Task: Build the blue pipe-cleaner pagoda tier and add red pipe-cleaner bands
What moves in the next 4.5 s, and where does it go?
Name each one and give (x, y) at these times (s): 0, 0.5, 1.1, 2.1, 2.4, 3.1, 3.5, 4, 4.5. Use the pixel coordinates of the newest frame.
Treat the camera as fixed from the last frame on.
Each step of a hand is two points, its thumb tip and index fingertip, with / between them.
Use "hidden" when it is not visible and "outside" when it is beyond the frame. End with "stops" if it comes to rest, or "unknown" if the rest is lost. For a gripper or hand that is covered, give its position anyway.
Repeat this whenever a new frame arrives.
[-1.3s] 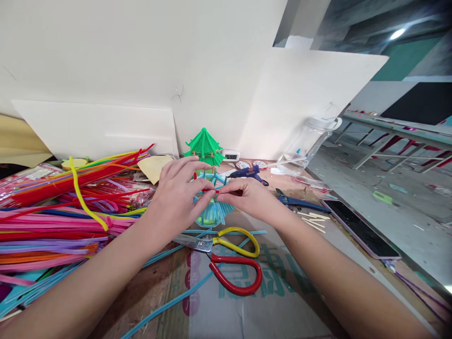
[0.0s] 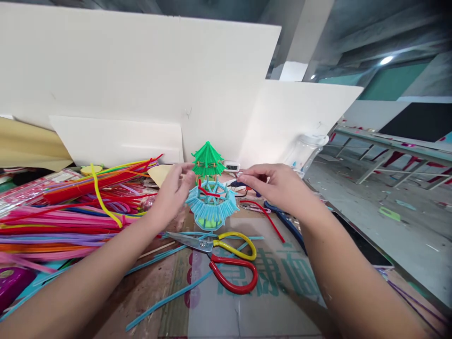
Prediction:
left hand: (191, 172)/(193, 166) (209, 221)/(185, 185) (214, 227)/(205, 209) (209, 224)/(200, 217) (209, 224)/(200, 216) (210, 225)/(199, 219) (209, 225)/(201, 217) (210, 225)/(199, 221) (210, 226)/(199, 221)
right hand: (240, 176)/(238, 185) (228, 181)/(219, 181) (224, 194)/(216, 194) (226, 194)/(211, 196) (226, 195)/(213, 196) (219, 192)/(216, 192) (220, 195)/(218, 196) (219, 195)/(214, 197) (218, 196)/(214, 198)

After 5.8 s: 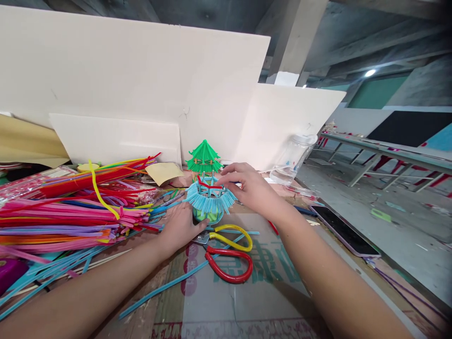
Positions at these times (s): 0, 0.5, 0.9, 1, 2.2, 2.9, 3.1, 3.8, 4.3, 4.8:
short red pipe-cleaner band: (208, 186) (208, 186) (207, 186) (207, 186) (209, 187) (217, 196) stops
right hand: (225, 182)/(214, 186) (224, 183)/(211, 186) (223, 182)/(209, 185) (223, 183)/(209, 187) (223, 175)/(224, 174) (232, 167)/(236, 178) (220, 182)/(220, 189) (226, 171)/(226, 184) (248, 164)/(248, 166) (230, 185)/(225, 189)

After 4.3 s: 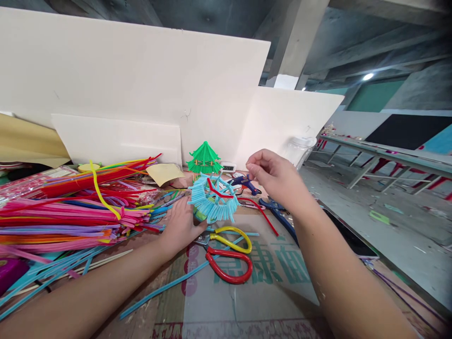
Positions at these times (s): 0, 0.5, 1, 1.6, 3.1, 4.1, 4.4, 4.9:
short red pipe-cleaner band: (219, 197) (218, 196) (217, 194) (206, 185) stops
right hand: (249, 166)/(248, 168) (231, 186)/(226, 191) (223, 193)/(224, 198) (277, 138)/(281, 158) (239, 177)/(237, 180) (219, 191)/(217, 191) (217, 192)/(216, 193) (231, 185)/(218, 184)

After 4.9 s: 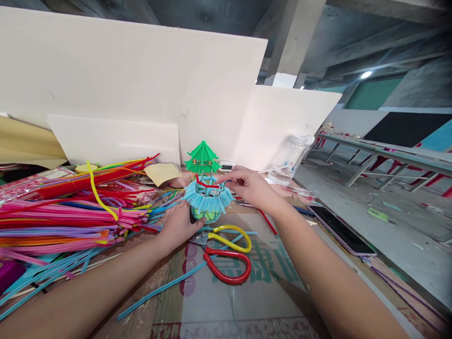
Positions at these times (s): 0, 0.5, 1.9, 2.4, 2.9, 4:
left hand: (201, 217)/(192, 212) (198, 214)/(197, 211) (195, 213)/(196, 209) (184, 201)/(191, 196) (169, 218)/(176, 221) (176, 208)/(176, 211)
right hand: (229, 184)/(215, 183) (237, 170)/(234, 172) (231, 184)/(220, 185) (242, 165)/(236, 173) (239, 169)/(235, 174) (241, 202)/(242, 197)

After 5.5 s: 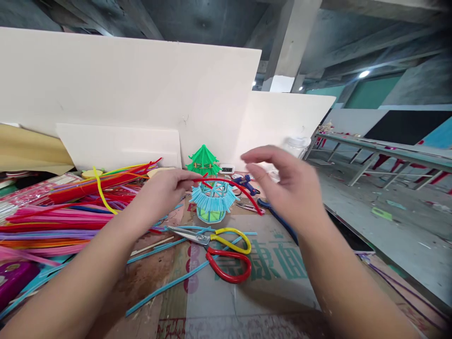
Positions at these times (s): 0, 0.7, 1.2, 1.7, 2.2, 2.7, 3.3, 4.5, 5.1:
long red pipe cleaner: (233, 183) (224, 180) (224, 172) (222, 189) (224, 179) (224, 184) stops
left hand: (194, 182)/(201, 178) (199, 180)/(205, 180) (203, 176)/(201, 177) (214, 182)/(213, 182) (202, 180)/(207, 179) (203, 187)/(208, 182) (202, 187)/(206, 183) (207, 189)/(213, 184) (209, 186)/(211, 186)
right hand: (246, 165)/(240, 162) (227, 180)/(222, 182) (225, 177)/(219, 175) (202, 197)/(199, 193) (226, 179)/(217, 179) (224, 184)/(216, 185) (223, 184)/(216, 185) (225, 186)/(217, 188) (226, 186)/(220, 186)

